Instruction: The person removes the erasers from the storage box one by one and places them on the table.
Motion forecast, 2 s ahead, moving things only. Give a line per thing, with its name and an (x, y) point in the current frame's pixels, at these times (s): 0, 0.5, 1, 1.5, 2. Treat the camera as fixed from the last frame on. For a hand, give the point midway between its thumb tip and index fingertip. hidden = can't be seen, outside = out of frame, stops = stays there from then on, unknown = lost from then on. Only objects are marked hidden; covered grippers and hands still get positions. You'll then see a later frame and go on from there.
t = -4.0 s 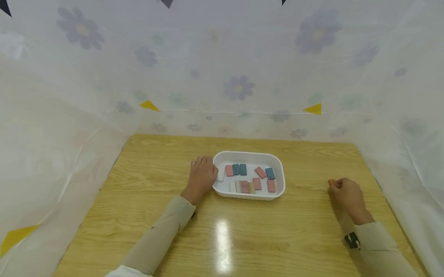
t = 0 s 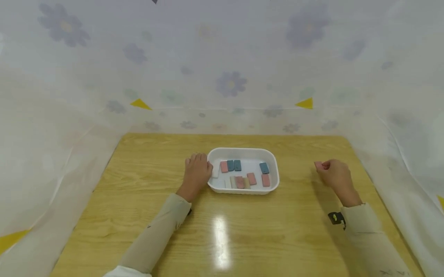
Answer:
pink eraser: (318, 165) (318, 173) (316, 176) (315, 175) hidden
right hand: (320, 167) (321, 174) (319, 178) (318, 178) (299, 168)

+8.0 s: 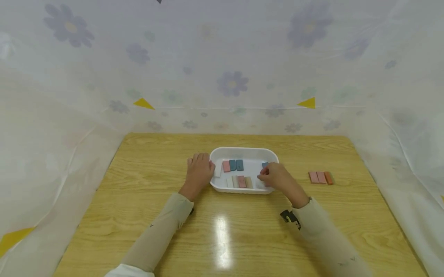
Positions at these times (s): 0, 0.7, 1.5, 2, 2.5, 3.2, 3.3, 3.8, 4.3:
beige eraser: (248, 182) (248, 182) (249, 176) (253, 167) (277, 160) (305, 169) (304, 170) (305, 175) (304, 175)
right hand: (262, 177) (253, 184) (253, 177) (257, 169) (281, 161) (309, 169) (310, 171) (309, 176) (309, 178)

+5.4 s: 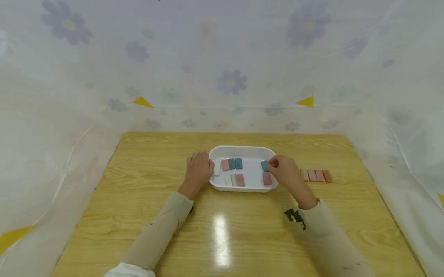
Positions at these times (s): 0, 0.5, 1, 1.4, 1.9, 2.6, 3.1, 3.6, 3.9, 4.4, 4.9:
pink eraser: (240, 180) (240, 180) (240, 180) (239, 179) (238, 177) (244, 162) (265, 156) (294, 161) (298, 167) (296, 172) (295, 173)
right hand: (270, 167) (248, 184) (244, 182) (243, 182) (241, 179) (246, 164) (269, 158) (298, 161) (302, 169) (300, 174) (301, 177)

